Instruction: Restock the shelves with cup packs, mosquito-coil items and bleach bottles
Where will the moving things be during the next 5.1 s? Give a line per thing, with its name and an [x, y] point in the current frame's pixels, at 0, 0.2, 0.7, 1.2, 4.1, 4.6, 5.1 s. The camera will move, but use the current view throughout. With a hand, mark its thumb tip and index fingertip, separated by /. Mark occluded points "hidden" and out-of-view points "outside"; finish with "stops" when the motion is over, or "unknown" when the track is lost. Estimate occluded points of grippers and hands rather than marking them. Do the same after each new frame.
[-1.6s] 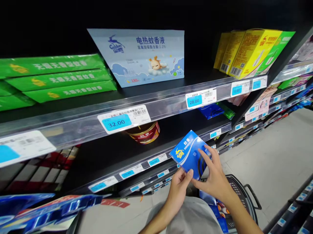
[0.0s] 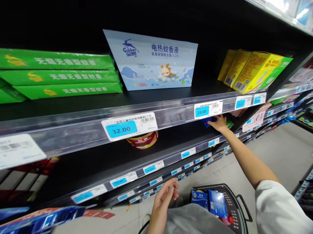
blue mosquito-coil box: [200, 199] [200, 199] [200, 199] [200, 199] [195, 206] [195, 206] [202, 205]
left hand: [172, 185]/[177, 179] [172, 184]/[177, 178] [169, 186]/[175, 180] [147, 201]/[157, 192] unknown
right hand: [207, 121]/[211, 116] [207, 121]/[210, 116] [206, 121]/[211, 116] [207, 121]/[212, 117] [213, 205]/[224, 208] [208, 209]/[221, 203] [220, 209]/[225, 206]

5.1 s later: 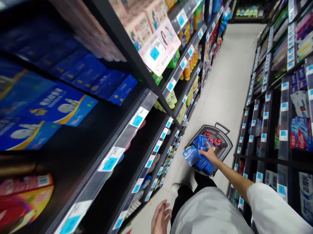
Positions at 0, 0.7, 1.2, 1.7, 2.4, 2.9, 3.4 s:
blue mosquito-coil box: [193, 155] [202, 193] outside [86, 145] [96, 114] [96, 111] [93, 112]
left hand: [165, 200]/[166, 198] outside/[181, 181] outside/[151, 191] [113, 155]/[88, 133] [110, 125]/[94, 112] [108, 124]/[93, 110] [106, 124]/[92, 110]
right hand: [199, 151]/[205, 143] [206, 233]/[187, 177] unknown

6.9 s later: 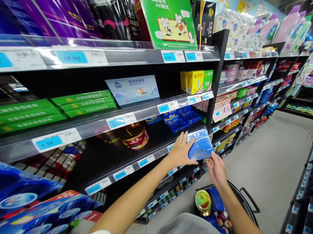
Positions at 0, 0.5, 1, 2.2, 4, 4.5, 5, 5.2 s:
blue mosquito-coil box: [199, 145] [190, 132] [178, 124] [180, 122] [177, 123] stops
blue mosquito-coil box: [218, 198] [218, 198] [218, 198] [218, 198] hidden [218, 196] [217, 180] [217, 171]
left hand: [197, 165]/[195, 138] [186, 147]/[184, 126] [178, 131]/[173, 122] [179, 128]/[176, 121] [182, 144]/[188, 135] [181, 144]/[186, 136] [181, 145]/[185, 137] [182, 145]/[186, 139]
right hand: [212, 152]/[211, 155] [211, 147]/[208, 146] [230, 172]/[225, 172] [228, 186]/[224, 187] unknown

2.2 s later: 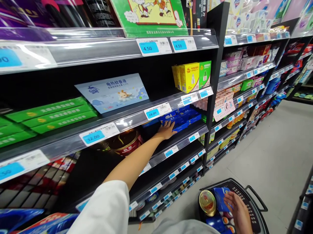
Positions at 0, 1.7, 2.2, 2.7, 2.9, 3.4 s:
blue mosquito-coil box: [223, 199] hidden [223, 196] [221, 182] [220, 175] [212, 161]
left hand: [177, 130]/[174, 122] [180, 148]/[186, 138] [180, 148]/[184, 139] [179, 149]/[184, 140] [180, 149]/[185, 143] [198, 166]/[198, 163]

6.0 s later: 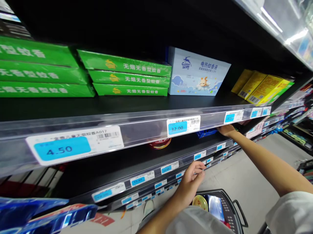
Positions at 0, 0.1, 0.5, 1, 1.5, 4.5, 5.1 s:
blue mosquito-coil box: hidden [218, 129] [217, 129] [220, 128] [226, 128] hidden [222, 125]
blue mosquito-coil box: [215, 207] [215, 207] [215, 207] [215, 207] [215, 207] [215, 205] [229, 206]
left hand: [206, 171]/[205, 168] [207, 172]/[206, 169] [202, 161]/[200, 159] [200, 158]/[199, 156] [198, 155]/[197, 154] unknown

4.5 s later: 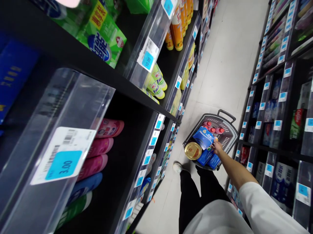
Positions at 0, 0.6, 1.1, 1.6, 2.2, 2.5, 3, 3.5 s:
blue mosquito-coil box: [204, 137] [211, 136] [192, 186] hidden hidden hidden hidden hidden
right hand: [214, 138]/[213, 140] [221, 138]/[221, 141] [225, 158]/[226, 144] unknown

